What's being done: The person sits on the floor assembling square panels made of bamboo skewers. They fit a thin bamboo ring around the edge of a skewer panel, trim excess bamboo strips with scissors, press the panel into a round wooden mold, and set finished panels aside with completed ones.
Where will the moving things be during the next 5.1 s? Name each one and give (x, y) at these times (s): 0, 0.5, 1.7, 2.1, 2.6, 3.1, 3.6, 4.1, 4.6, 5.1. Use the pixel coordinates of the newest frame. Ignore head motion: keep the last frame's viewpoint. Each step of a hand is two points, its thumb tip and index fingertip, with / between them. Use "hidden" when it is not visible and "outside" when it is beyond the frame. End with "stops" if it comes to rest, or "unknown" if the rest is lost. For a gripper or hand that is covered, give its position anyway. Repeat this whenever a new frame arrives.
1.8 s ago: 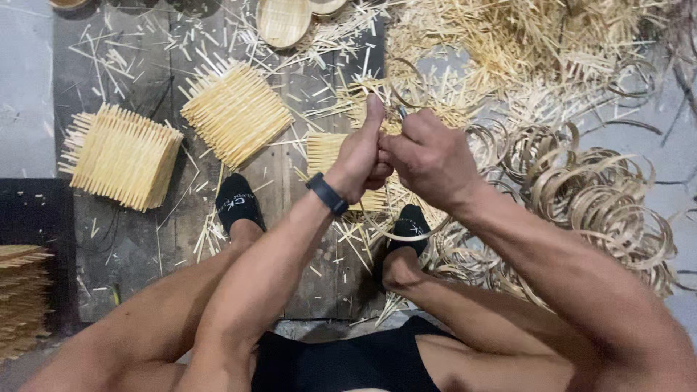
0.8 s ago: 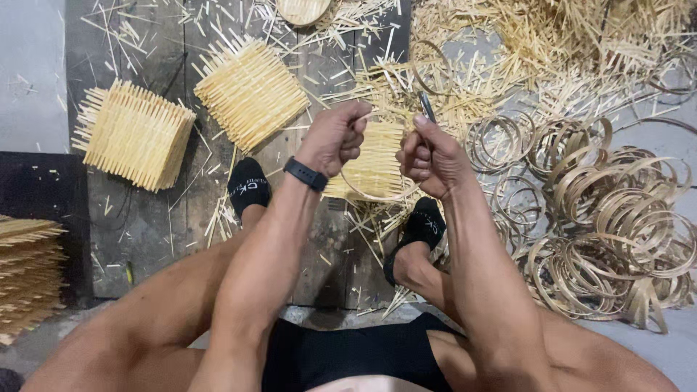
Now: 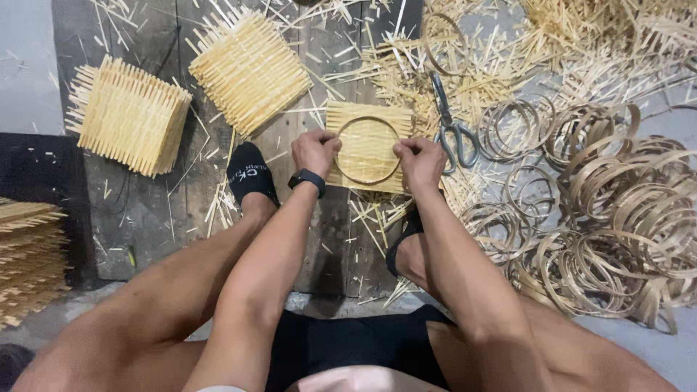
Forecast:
large metal scissors: (448, 122) (448, 122) (448, 122) (448, 122) (448, 122) (448, 122) (462, 167) (432, 158) (439, 153) (436, 145)
thin bamboo ring: (368, 150) (369, 148) (378, 153) (373, 138) (371, 139) (366, 149) (380, 132) (378, 142) stops
woven bamboo panel: (368, 147) (368, 147) (368, 147) (368, 147) (371, 137) (381, 149) (391, 124) (385, 141) (389, 143) (382, 140)
round wooden mold: hidden hidden hidden hidden hidden (366, 149) (380, 134) (379, 146) stops
left hand: (336, 143)/(333, 137) (339, 136)/(335, 132) (380, 112)/(381, 111) (380, 96)/(376, 99) (383, 111)/(379, 98) (353, 179)/(353, 165) (381, 158)/(387, 127) (393, 162)/(367, 126) (389, 166)/(374, 123) (387, 158)/(367, 124)
right hand: (398, 147)/(403, 143) (399, 144)/(403, 142) (363, 173)/(361, 185) (389, 130)/(395, 136) (430, 108)/(437, 108) (453, 170)/(458, 162) (448, 198)/(460, 189) (438, 182)/(455, 169) (442, 171)/(459, 167) (442, 165)/(462, 156)

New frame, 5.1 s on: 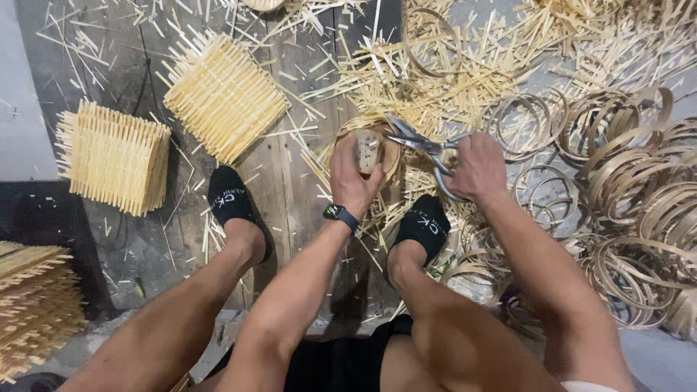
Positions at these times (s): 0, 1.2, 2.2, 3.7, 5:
large metal scissors: (430, 149) (415, 150) (425, 151) (451, 132) (450, 129)
thin bamboo ring: (369, 154) (368, 159) (364, 158) (371, 169) (374, 171)
woven bamboo panel: (369, 150) (361, 152) (365, 158) (372, 169) (374, 172)
round wooden mold: (369, 154) (369, 161) (368, 160) (370, 174) (378, 178)
left hand: (379, 166)/(353, 133) (375, 179)/(362, 138) (373, 178)/(361, 143) (363, 150)/(353, 138) (359, 174)/(355, 171)
right hand: (443, 166)/(465, 153) (438, 163)/(453, 152) (436, 165)/(454, 150) (424, 170)/(438, 159) (395, 176)/(399, 181)

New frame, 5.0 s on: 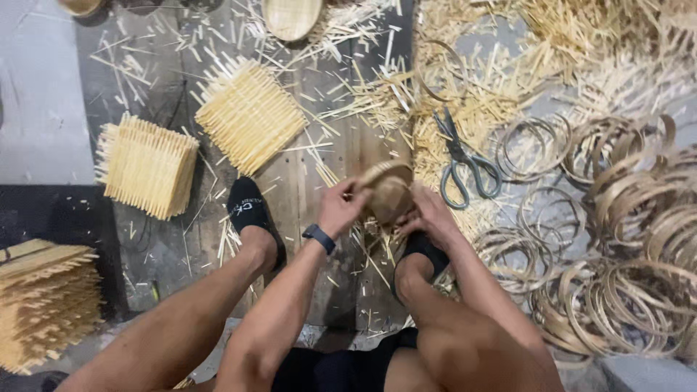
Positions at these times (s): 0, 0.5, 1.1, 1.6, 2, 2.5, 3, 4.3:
thin bamboo ring: (384, 188) (354, 188) hidden hidden hidden hidden hidden hidden
woven bamboo panel: (384, 188) (354, 188) hidden hidden hidden hidden hidden hidden
round wooden mold: (388, 195) (399, 200) (384, 179) (364, 176) (363, 175) (363, 175) (363, 175) hidden
woven bamboo panel: (249, 117) (249, 117) (249, 117) (249, 117) (247, 105) (274, 129) (266, 126) (362, 179)
left hand: (370, 191)/(367, 188) (353, 148)/(347, 163) (371, 163)/(372, 168) (266, 134)/(254, 116) (267, 146)/(257, 132) (270, 160)/(262, 145) (241, 138)/(238, 137) (333, 183)/(307, 163)
right hand: (405, 194)/(408, 199) (412, 197)/(404, 186) (411, 177)/(399, 173) (389, 186)/(386, 175) (394, 189)/(388, 185) (403, 185)/(394, 184) (409, 187)/(400, 188) (439, 117)/(447, 105)

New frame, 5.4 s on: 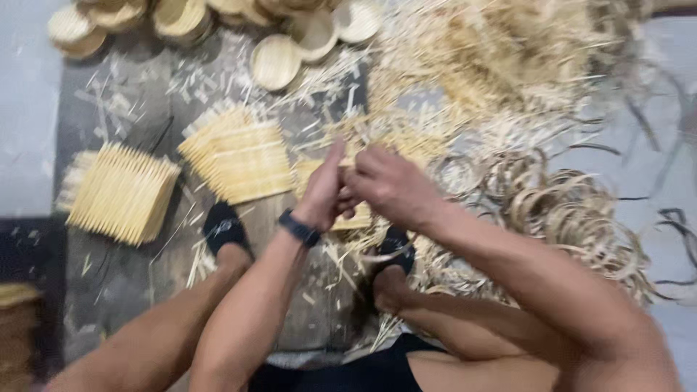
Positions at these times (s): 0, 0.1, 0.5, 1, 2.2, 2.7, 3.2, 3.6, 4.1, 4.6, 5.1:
thin bamboo ring: (376, 226) (366, 235) (343, 170) (346, 190) (333, 198) (335, 202) (337, 203) (339, 205) (337, 196) (334, 195) (328, 193)
left hand: (335, 137)/(344, 182) (326, 142)/(337, 186) (287, 132)/(302, 150) (323, 145)/(313, 158) (306, 197)/(302, 194) (309, 202)/(303, 196) (316, 187)/(312, 182) (339, 179)/(339, 175) (335, 168)/(334, 168) (335, 167)/(330, 174) (309, 175)/(297, 175)
right hand: (351, 184)/(354, 181) (344, 188)/(349, 185) (383, 152)/(369, 158) (369, 153)/(380, 176) (356, 190)/(361, 185) (360, 196)/(365, 192) (353, 207)/(355, 218) (335, 231)/(332, 242) (330, 223)/(330, 224) (350, 178)/(356, 189) (314, 170)/(327, 171)

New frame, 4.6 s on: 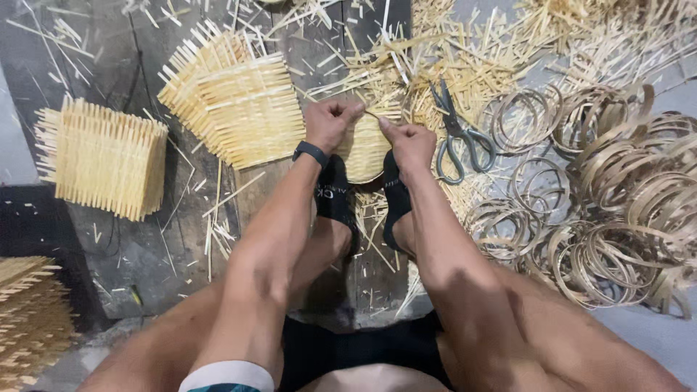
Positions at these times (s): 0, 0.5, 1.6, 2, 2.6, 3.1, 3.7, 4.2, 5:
large metal scissors: (454, 130) (454, 130) (447, 121) (475, 156) (520, 53) (472, 172) (439, 177) (437, 155) (439, 140)
round wooden mold: hidden hidden (362, 149) (364, 151) (364, 156) (363, 145) (371, 144) (381, 152) (374, 147)
thin bamboo ring: (360, 147) (354, 149) (362, 150) (362, 151) (362, 155) (364, 143) (371, 144) (379, 152) (373, 145)
woven bamboo panel: (362, 143) (351, 150) (370, 157) (368, 155) (366, 155) (370, 145) (375, 143) (383, 153) (373, 147)
left hand: (361, 106)/(356, 113) (329, 122)/(313, 122) (355, 179)/(363, 166) (379, 173)/(357, 134) (377, 178)/(354, 139) (372, 167)/(362, 128) (370, 168)/(373, 129) (375, 175)/(392, 139) (387, 169)/(380, 129)
right hand: (382, 121)/(388, 135) (335, 114)/(351, 112) (455, 162)/(471, 140) (495, 197)/(498, 177) (505, 72)/(526, 69) (457, 181)/(466, 195) (430, 191)/(447, 195) (448, 170)/(466, 158) (447, 159)/(467, 145)

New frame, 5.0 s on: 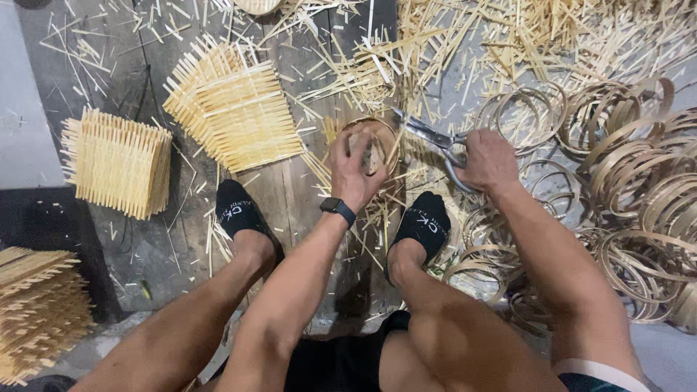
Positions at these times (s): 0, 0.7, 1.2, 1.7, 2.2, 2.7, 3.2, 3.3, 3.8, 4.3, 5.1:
large metal scissors: (441, 143) (429, 145) (422, 136) (426, 140) (430, 143) (418, 144) (426, 158) (421, 159) (448, 129) stops
round wooden mold: (368, 149) (369, 150) (371, 150) (370, 151) (371, 152) (372, 156) (373, 157) (372, 159) (373, 167) (381, 171) (367, 166)
thin bamboo ring: (367, 148) (368, 150) (371, 150) (369, 152) (369, 152) (371, 156) (372, 158) (371, 159) (372, 163) (380, 169) (364, 164)
woven bamboo panel: (364, 149) (367, 145) (373, 143) (373, 149) (371, 152) (371, 156) (372, 158) (371, 159) (372, 163) (380, 169) (364, 164)
left hand: (383, 172)/(373, 131) (369, 167)/(361, 130) (391, 166)/(380, 132) (387, 179)/(389, 148) (375, 183)/(386, 155) (374, 187)/(386, 178) (387, 183)/(394, 163) (386, 183)/(394, 163) (363, 141)/(357, 135) (368, 144)/(365, 142) (349, 180)/(351, 173)
right hand: (449, 162)/(470, 148) (445, 157)/(458, 145) (443, 151)/(462, 140) (447, 154)/(460, 142) (454, 153)/(464, 149) (435, 160)/(457, 147) (436, 173)/(461, 162) (434, 176)/(456, 167) (438, 168)/(466, 147) (407, 160)/(408, 162) (397, 175)/(396, 182)

